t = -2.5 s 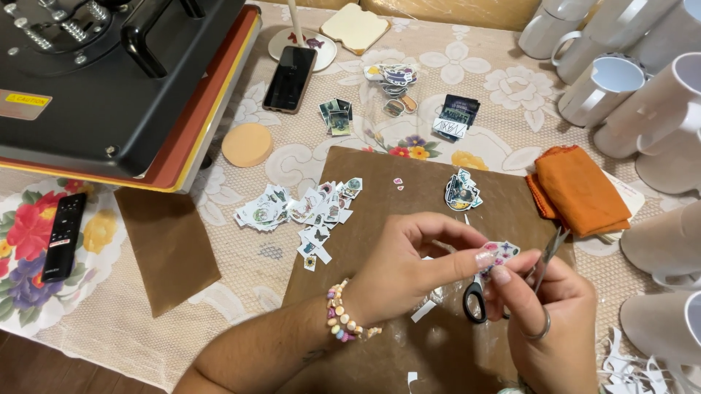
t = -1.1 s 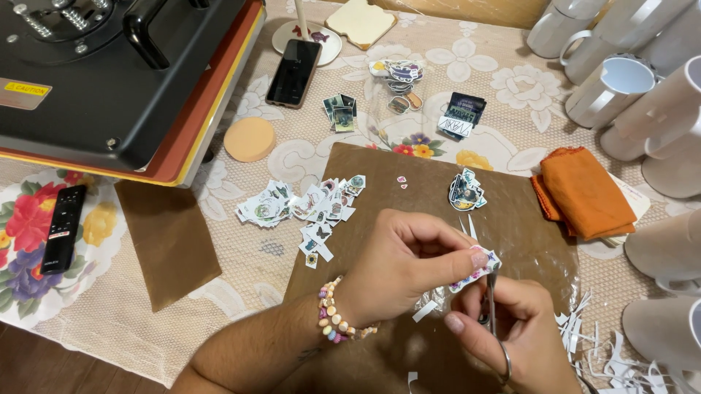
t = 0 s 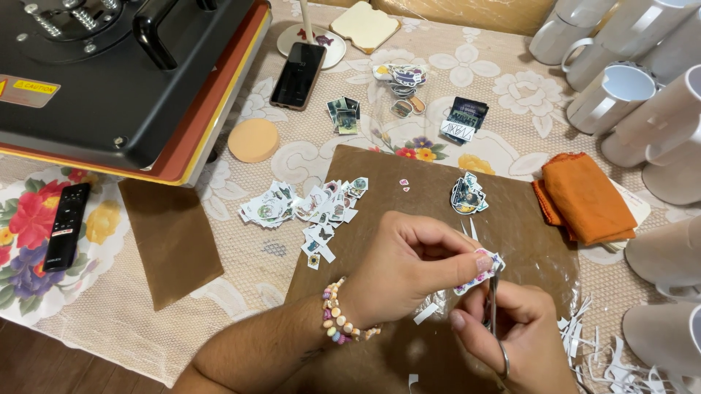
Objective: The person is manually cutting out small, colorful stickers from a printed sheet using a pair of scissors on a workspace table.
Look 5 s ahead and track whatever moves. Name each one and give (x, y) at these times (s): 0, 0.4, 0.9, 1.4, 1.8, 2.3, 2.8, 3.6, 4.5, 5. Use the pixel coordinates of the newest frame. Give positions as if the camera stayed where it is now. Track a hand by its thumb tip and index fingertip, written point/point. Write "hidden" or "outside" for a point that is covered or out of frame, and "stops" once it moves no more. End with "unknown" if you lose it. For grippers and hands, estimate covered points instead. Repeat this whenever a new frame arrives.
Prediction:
floral sticker sheet: (481, 273) (482, 276) (483, 278) (486, 278) (489, 279) (493, 282) (497, 283) (476, 262) (422, 209) (389, 182)
small silver scissors: (493, 309) (496, 309) (496, 309) (498, 308) (498, 308) (500, 312) (500, 316) (485, 292) (518, 269) (472, 281)
left hand: (486, 263)/(483, 262) (488, 269)/(484, 270) (489, 270)/(485, 272) (490, 271)/(487, 275) (493, 275)/(488, 274) (498, 282)/(490, 279) (502, 287)/(491, 287) (481, 237)/(509, 229) (420, 187)/(442, 183) (397, 165)/(408, 169)
right hand: (451, 315)/(479, 336) (453, 316)/(482, 338) (455, 315)/(484, 338) (457, 314)/(482, 337) (460, 313)/(481, 334) (462, 309)/(474, 326) (463, 307)/(464, 305) (453, 289)/(465, 311) (475, 275)/(497, 304) (437, 291)/(461, 314)

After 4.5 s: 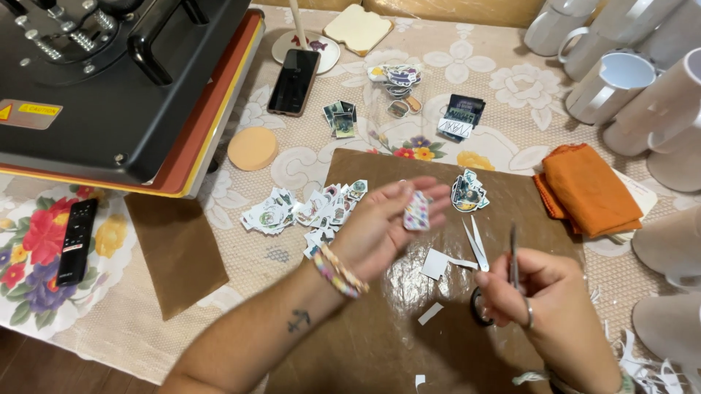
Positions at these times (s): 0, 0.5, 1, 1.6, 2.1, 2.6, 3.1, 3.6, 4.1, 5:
floral sticker sheet: (417, 211) (387, 185) (400, 204) (432, 236) (450, 243) (451, 244) (452, 247) (456, 247) (450, 244) (459, 256)
small silver scissors: (515, 268) (471, 282) (468, 255) (482, 254) (506, 265) (503, 275) (514, 277) (516, 268) (456, 321) (495, 276)
left hand: (414, 190)/(436, 185) (393, 168)/(405, 171) (408, 190)/(420, 170) (430, 248)/(440, 234) (446, 251)/(459, 244) (437, 251)/(434, 249) (443, 260)/(441, 258) (434, 255)/(436, 249) (437, 255)/(432, 253) (441, 263)/(438, 263)
right hand: (472, 276)/(495, 305) (437, 293)/(461, 316) (430, 265)/(445, 257) (440, 250)/(464, 256) (456, 261)/(486, 272) (456, 279)/(477, 282) (464, 283)/(486, 281) (465, 269)/(492, 272) (405, 339)/(437, 329) (451, 281)/(458, 293)

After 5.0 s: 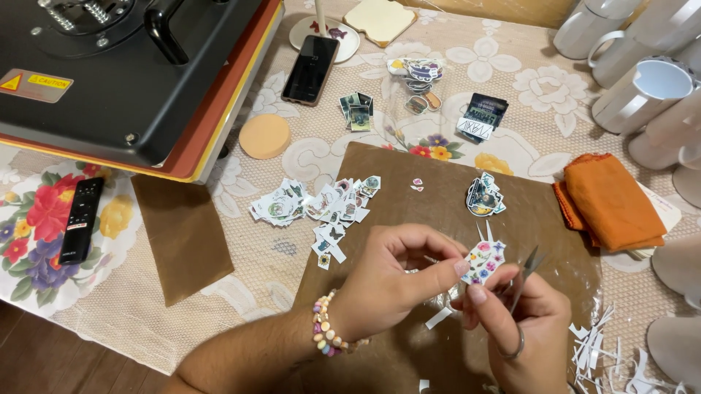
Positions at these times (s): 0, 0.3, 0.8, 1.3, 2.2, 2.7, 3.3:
floral sticker sheet: (483, 262) (484, 258) (476, 271) (480, 270) (476, 272) (472, 277) (471, 276)
small silver scissors: (519, 285) (514, 285) (482, 314) (483, 312) (487, 320) stops
left hand: (466, 268)/(462, 268) (470, 265)/(476, 268) (465, 275)/(457, 274) (469, 278)/(460, 282) (463, 274)/(455, 276) stops
right hand: (472, 286)/(477, 299) (467, 281)/(465, 291) (433, 332)/(461, 343) (436, 319)/(463, 333) (439, 334)/(480, 348) (436, 346)/(473, 356) (439, 336)/(482, 352)

